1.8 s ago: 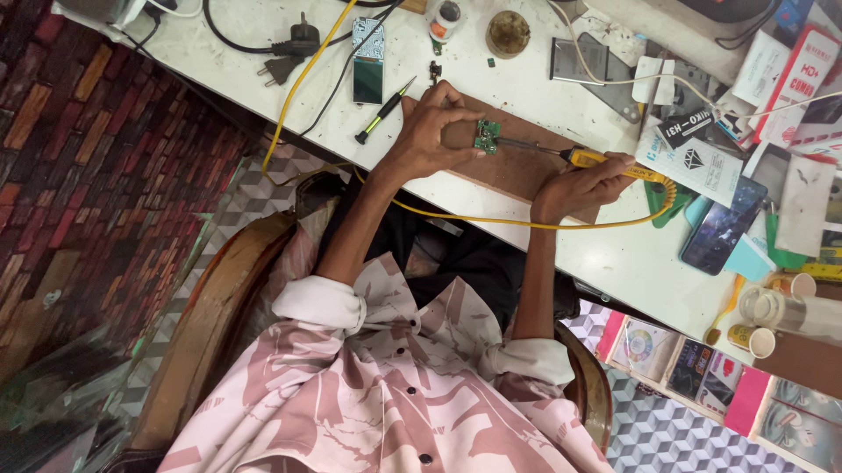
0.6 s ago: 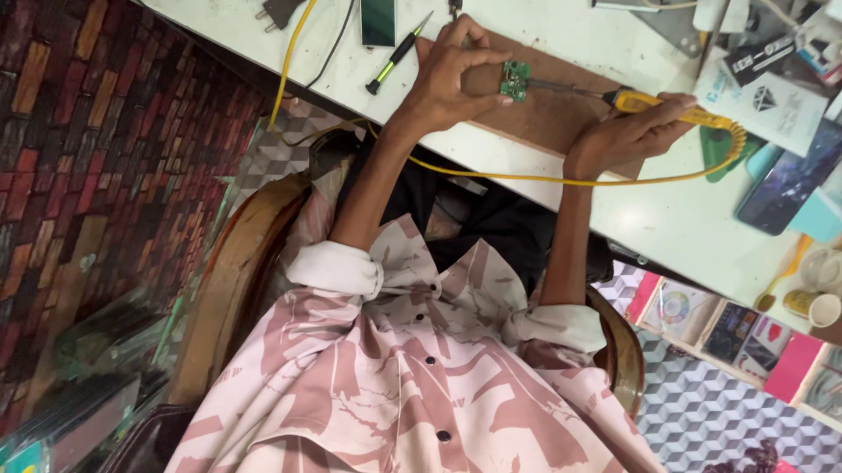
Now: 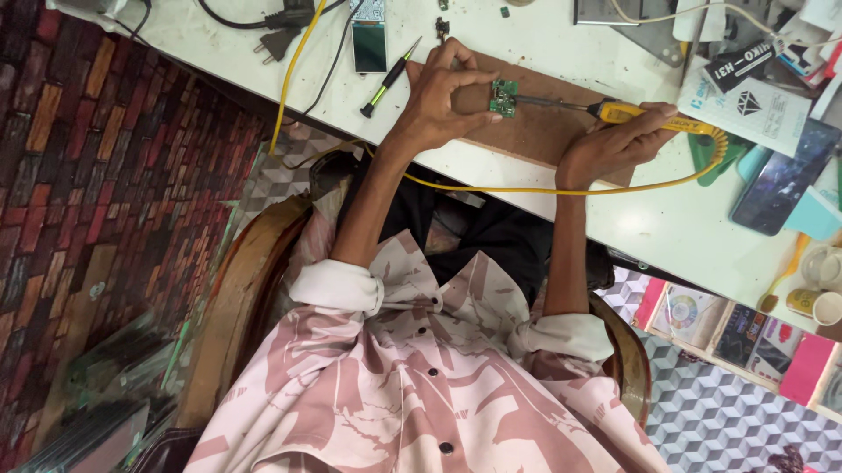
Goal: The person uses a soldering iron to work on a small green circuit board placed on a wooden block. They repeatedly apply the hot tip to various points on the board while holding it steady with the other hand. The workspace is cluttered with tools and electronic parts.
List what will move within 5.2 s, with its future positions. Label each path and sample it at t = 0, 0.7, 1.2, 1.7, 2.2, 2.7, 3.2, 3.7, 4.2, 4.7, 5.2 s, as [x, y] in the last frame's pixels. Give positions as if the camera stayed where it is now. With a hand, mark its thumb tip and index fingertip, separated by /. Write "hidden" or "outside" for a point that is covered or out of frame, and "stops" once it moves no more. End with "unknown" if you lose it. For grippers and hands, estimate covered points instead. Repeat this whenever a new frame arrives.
small green circuit board: [503, 97] [499, 106] [501, 112] [507, 115] [501, 112] [507, 112] [503, 113] [504, 113] [510, 111] [513, 112] [507, 115]
yellow soldering iron: [618, 113] [610, 125] [610, 134] [624, 138] [613, 140] [612, 135] [608, 136] [598, 125] [593, 77] [603, 94] [589, 100]
left hand: [493, 126]/[493, 81] [491, 134]/[494, 90] [490, 140]/[495, 96] [495, 141]/[502, 96] [495, 142]/[502, 93] [496, 142]/[505, 95] [497, 143]/[504, 92] [497, 145]/[503, 97] [506, 145]/[513, 98] [516, 146]/[523, 98] [507, 149]/[524, 100]
right hand: [672, 117]/[639, 110] [663, 125]/[632, 120] [660, 134]/[632, 131] [676, 145]/[646, 134] [667, 142]/[638, 132] [663, 137]/[631, 134] [659, 137]/[629, 133] [637, 117]/[615, 126] [590, 66]/[601, 70] [599, 81]/[607, 87] [592, 81]/[598, 125]

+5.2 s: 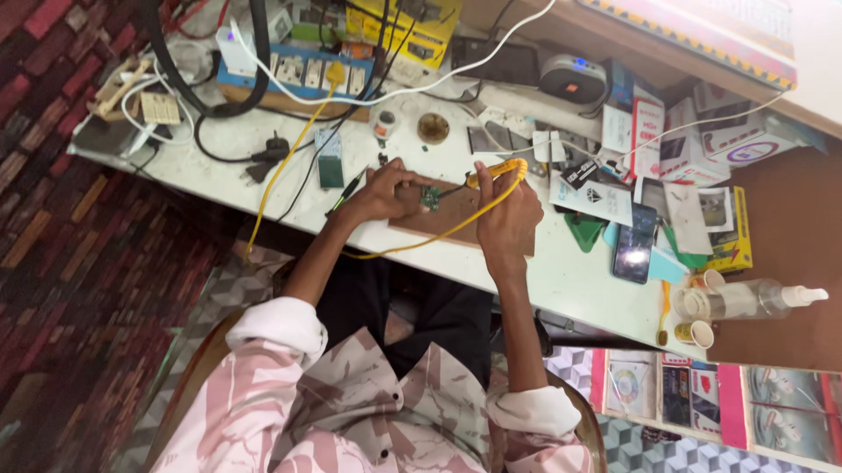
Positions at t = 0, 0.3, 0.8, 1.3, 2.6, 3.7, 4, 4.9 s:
yellow soldering iron: [482, 177] [480, 182] [538, 226] [551, 243] [553, 267] [553, 275] stops
left hand: [435, 220]/[441, 186] [436, 215]/[435, 183] [449, 225]/[426, 185] [458, 213]/[425, 193] [390, 202]/[401, 200] [418, 206]/[423, 204] [426, 200]/[428, 200] [412, 212]/[426, 187]
right hand: [480, 165]/[492, 194] [474, 167]/[487, 184] [555, 236]/[548, 232] [571, 259]/[558, 254] [570, 284]/[560, 277] [569, 293]/[561, 285] [570, 294]/[561, 286] [569, 300]/[562, 280]

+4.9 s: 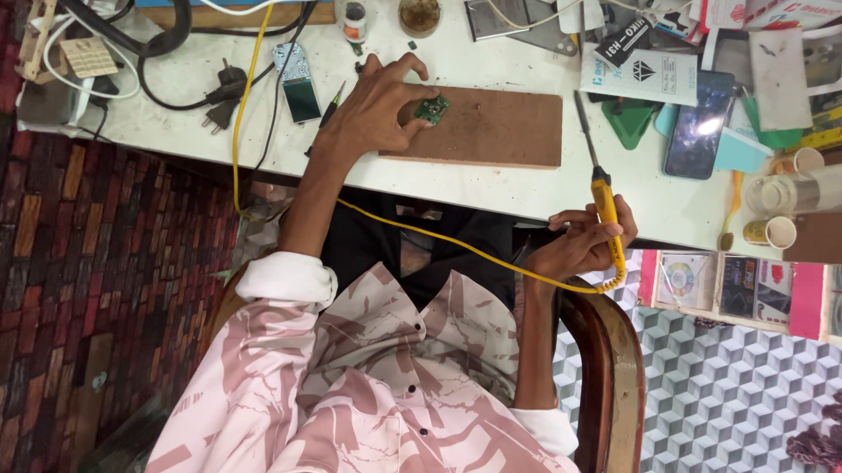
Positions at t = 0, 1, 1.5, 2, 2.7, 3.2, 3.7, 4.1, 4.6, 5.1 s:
small green circuit board: [432, 109] [427, 117] [426, 121] [427, 123] [431, 122] [430, 122] [425, 125] [427, 118] [430, 116] [422, 117]
yellow soldering iron: [603, 198] [538, 174] [564, 134] [543, 123] [539, 126] [535, 129] [529, 133] [532, 135] [526, 137] [525, 140]
left hand: [420, 134]/[433, 99] [435, 140]/[420, 100] [425, 144]/[414, 107] [425, 146]/[417, 108] [427, 148]/[417, 110] [427, 146]/[417, 110] [427, 145]/[415, 108] [427, 141]/[415, 106] stops
right hand: [620, 228]/[612, 199] [571, 173]/[551, 171] [614, 119]/[573, 137] [588, 101]/[554, 123] [585, 105]/[550, 126] [582, 109]/[549, 128] [574, 115]/[546, 130] [578, 120]/[550, 133] [568, 119]/[546, 134] [565, 124]/[548, 137]

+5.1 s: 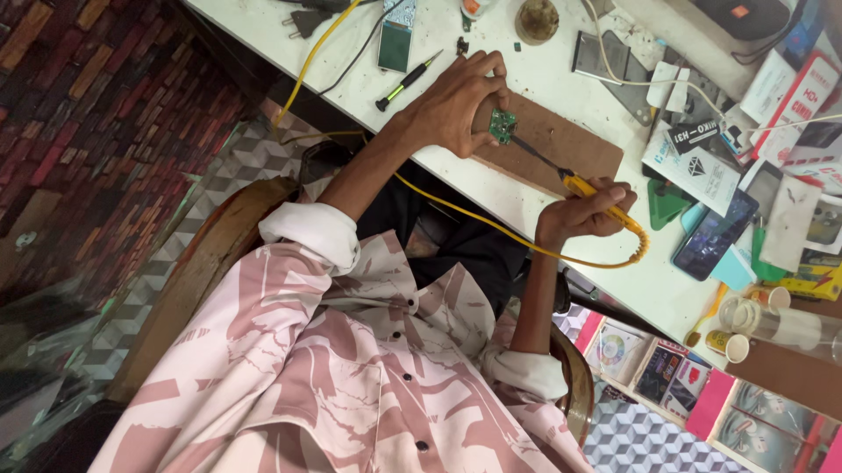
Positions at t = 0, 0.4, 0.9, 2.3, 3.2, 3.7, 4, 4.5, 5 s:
small green circuit board: [503, 126] [501, 125] [506, 127] hidden [490, 116] [492, 115] [492, 116] [494, 121] [504, 108]
yellow soldering iron: [580, 188] [600, 192] [607, 188] [614, 197] [605, 196] [607, 195] [606, 197] [606, 201] [617, 192]
left hand: [502, 148]/[511, 109] [501, 147]/[509, 106] [497, 148]/[505, 110] [519, 131]/[522, 121] [505, 113]/[506, 105] [490, 140]/[486, 134] [490, 138]/[485, 131] [484, 142]/[496, 129] [492, 130]/[515, 95]
right hand: [625, 192]/[599, 194] [649, 201]/[612, 197] [653, 197]/[613, 192] [650, 212]/[620, 200] [643, 212]/[615, 197] [647, 213]/[616, 197] [646, 215]/[614, 200] [645, 218]/[614, 202] [659, 203]/[624, 196]

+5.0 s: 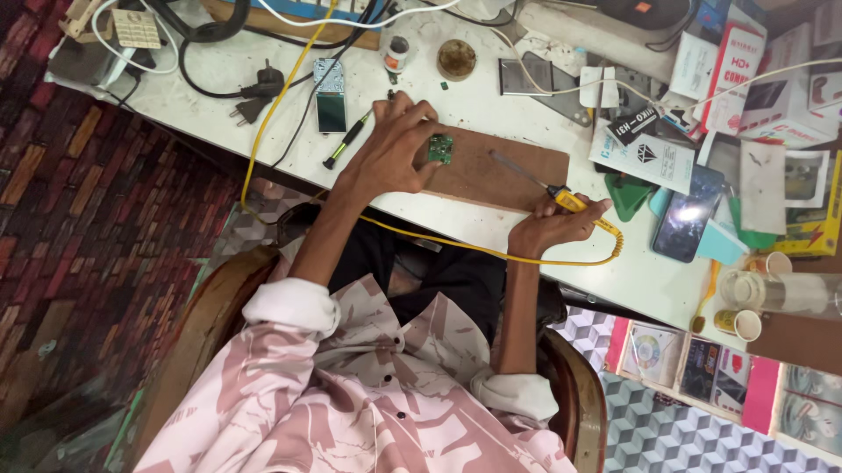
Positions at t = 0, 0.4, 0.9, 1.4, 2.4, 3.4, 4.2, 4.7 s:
yellow soldering iron: [570, 201] [564, 183] [540, 182] [544, 182] [531, 193] [543, 195] [538, 195] [512, 203]
right hand: [611, 204]/[578, 204] [606, 179]/[577, 181] [581, 173]/[554, 178] [586, 175]/[558, 180] [570, 187]/[545, 194] [582, 192]/[556, 199] [578, 191]/[552, 199] [537, 199]/[525, 208]

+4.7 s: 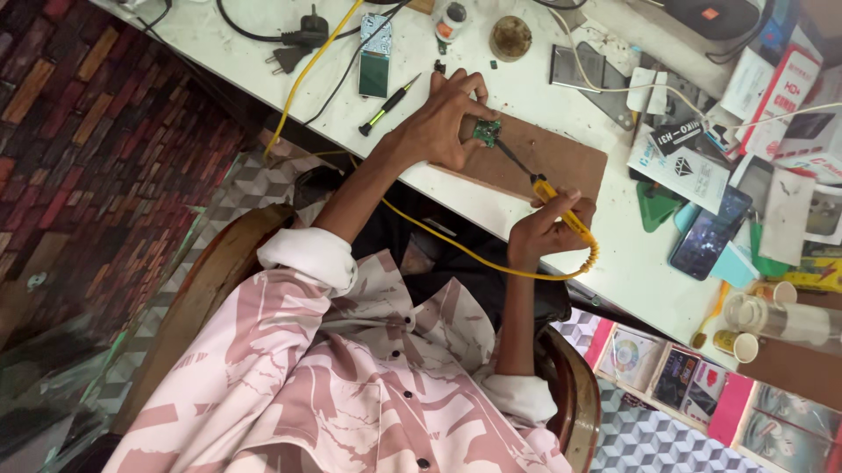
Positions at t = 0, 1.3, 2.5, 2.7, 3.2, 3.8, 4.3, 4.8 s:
yellow soldering iron: [547, 193] [546, 184] [569, 202] [569, 200] [567, 196] [562, 207] [553, 199] [553, 200]
right hand: [575, 193]/[559, 200] [554, 176]/[550, 190] [598, 209]/[585, 212] [596, 205]/[577, 211] [596, 201]/[575, 210] [589, 217]/[572, 219] [577, 204]/[563, 211] [577, 206]/[563, 213]

